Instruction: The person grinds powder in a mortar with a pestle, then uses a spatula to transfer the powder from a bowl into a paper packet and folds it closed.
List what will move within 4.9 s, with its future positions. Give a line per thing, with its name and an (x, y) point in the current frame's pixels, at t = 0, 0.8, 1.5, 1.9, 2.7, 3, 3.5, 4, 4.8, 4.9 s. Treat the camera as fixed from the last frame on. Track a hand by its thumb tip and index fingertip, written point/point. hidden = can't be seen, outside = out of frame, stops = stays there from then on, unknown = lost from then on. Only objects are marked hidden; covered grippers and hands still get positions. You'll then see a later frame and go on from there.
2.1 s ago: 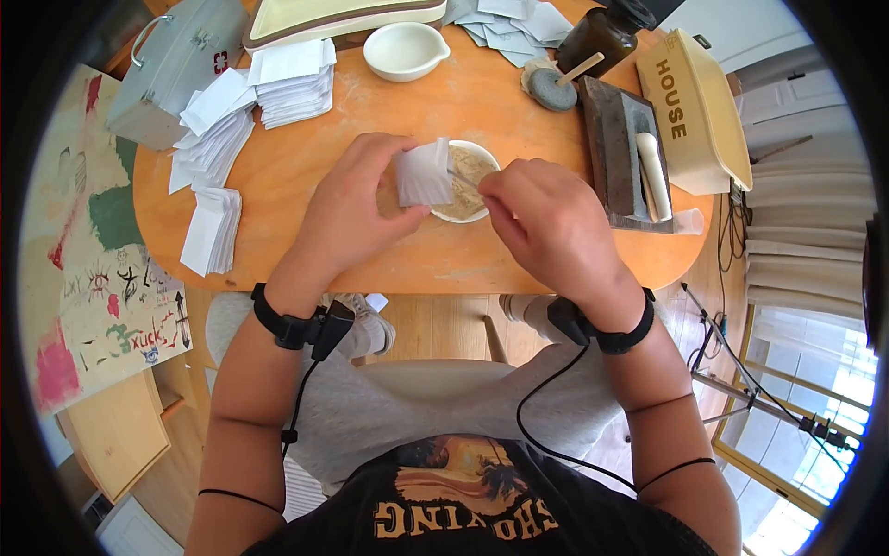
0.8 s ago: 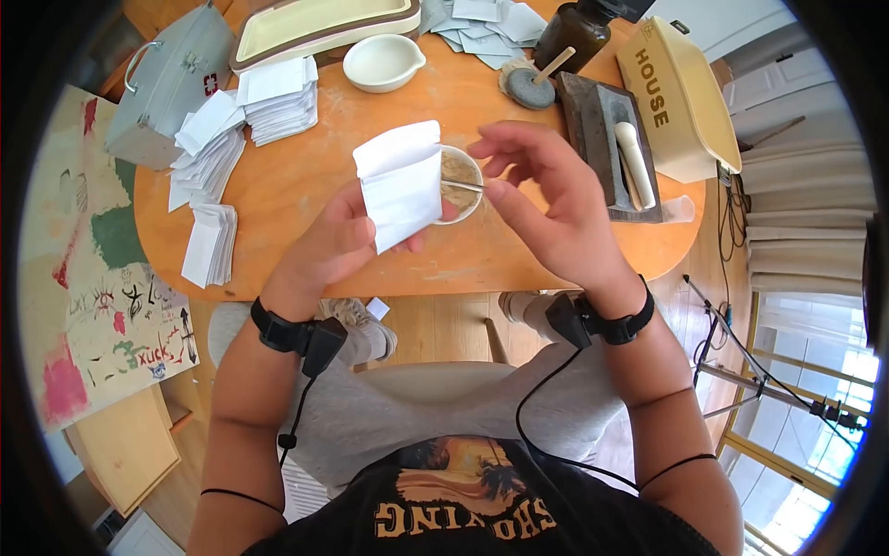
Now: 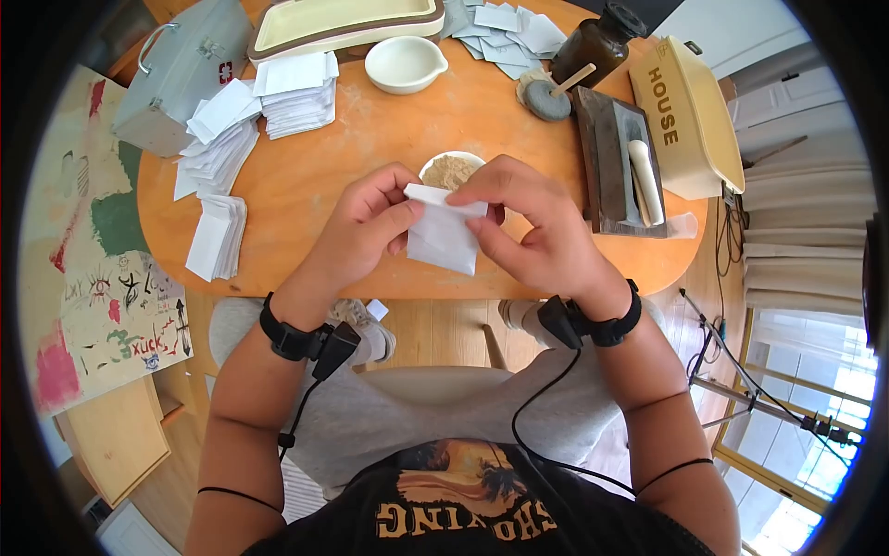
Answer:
white paper packet: (443, 229) (377, 106) (269, 22) stops
white paper packet: (293, 72) (293, 72) (293, 72) (293, 72) (375, 93) (489, 180) (491, 121) (425, 172) (373, 149) (378, 150)
left hand: (417, 204)/(423, 202) (326, 107)/(322, 107) (255, 33)/(245, 41) (269, 90)/(267, 56) (353, 122)/(374, 51) (472, 213)/(504, 140) (484, 206)/(455, 79) (454, 217)/(439, 131) (393, 193)/(373, 127) (399, 195)/(378, 127)
right hand: (474, 222)/(454, 203) (504, 218)/(493, 176) (520, 219)/(519, 195) (533, 219)/(541, 211) (535, 203)/(553, 151) (498, 222)/(522, 152) (493, 197)/(515, 108) (454, 228)/(469, 133) (520, 198)/(523, 188) (513, 186)/(513, 181)

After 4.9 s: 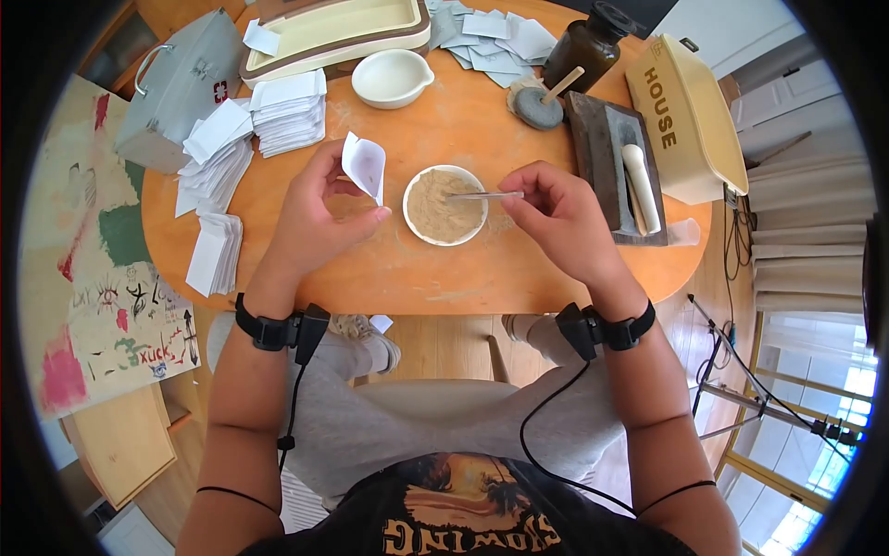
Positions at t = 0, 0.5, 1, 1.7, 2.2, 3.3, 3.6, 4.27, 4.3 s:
white paper packet: (364, 167) (371, 173) (379, 176) (394, 187) (409, 195) stops
thin metal spatula: (488, 195) (499, 191) (508, 213) (499, 203) (477, 184) (487, 198) (505, 185) (450, 174) (456, 172)
left hand: (384, 211)/(363, 144) (387, 218)/(368, 153) (389, 219)/(371, 152) (394, 227)/(381, 159) (405, 233)/(398, 165) (398, 228)/(389, 161) (401, 231)/(392, 164) stops
right hand: (500, 199)/(501, 193) (516, 191)/(511, 178) (530, 208)/(525, 198) (525, 192)/(509, 191) (505, 191)/(494, 174) (508, 189)/(493, 189) (530, 176)/(511, 175) (484, 195)/(475, 174) (492, 191)/(484, 171)

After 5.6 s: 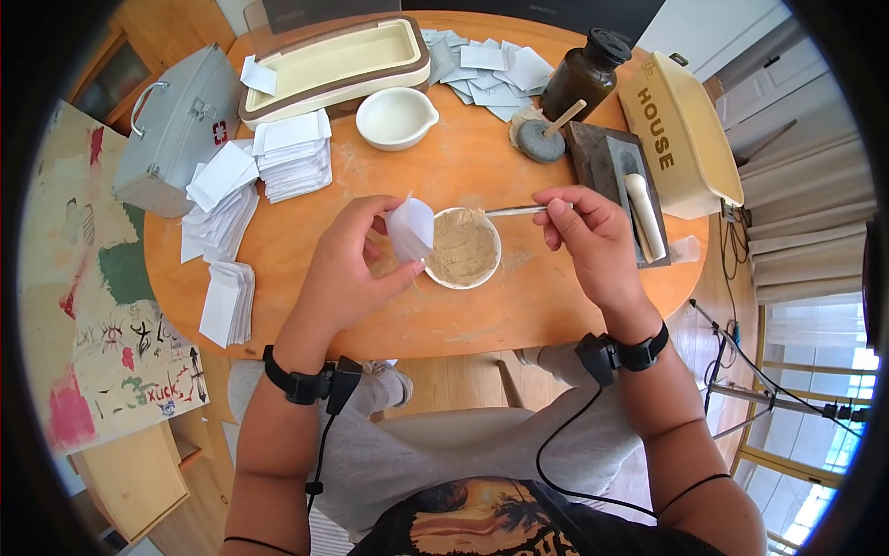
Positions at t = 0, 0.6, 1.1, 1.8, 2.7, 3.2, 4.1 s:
white paper packet: (410, 229) (421, 237) (389, 203) (398, 212) (420, 232) (392, 205) (438, 245)
thin metal spatula: (517, 210) (462, 233) (513, 233) (494, 246) (464, 230) (494, 242) (506, 248)
left hand: (413, 268)/(396, 201) (421, 272)/(407, 207) (408, 251)/(394, 186) (414, 256)/(397, 197) (428, 268)/(410, 206) (400, 240)/(390, 187) (408, 281)/(446, 223)
right hand: (547, 203)/(529, 197) (503, 260)/(494, 240) (546, 232)/(540, 220) (512, 246)/(502, 240) (501, 243)/(494, 228) (521, 238)/(513, 231) (501, 254)/(508, 187)

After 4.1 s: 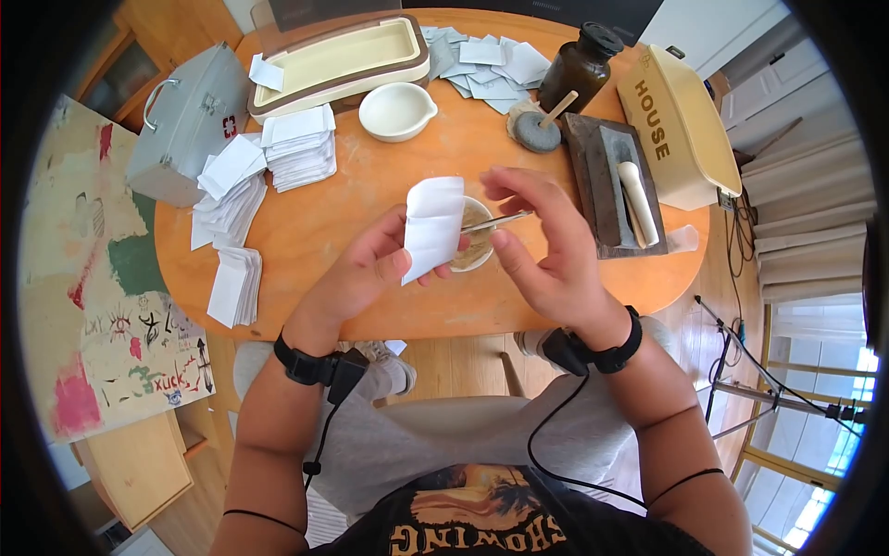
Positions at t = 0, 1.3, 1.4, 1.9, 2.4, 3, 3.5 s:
white paper packet: (432, 227) (445, 261) (443, 268) (282, 76) (285, 67) (281, 69) (279, 71)
left hand: (401, 257)/(441, 208) (418, 243)/(423, 235) (419, 250)/(418, 245) (266, 70)/(266, 74) (258, 74)/(255, 72) (329, 64)/(308, 57) (281, 53)/(289, 40)
right hand: (491, 234)/(495, 170) (463, 270)/(449, 254) (462, 275)/(448, 258) (500, 251)/(486, 204) (519, 250)/(506, 210) (507, 244)/(495, 211) (521, 245)/(510, 208)

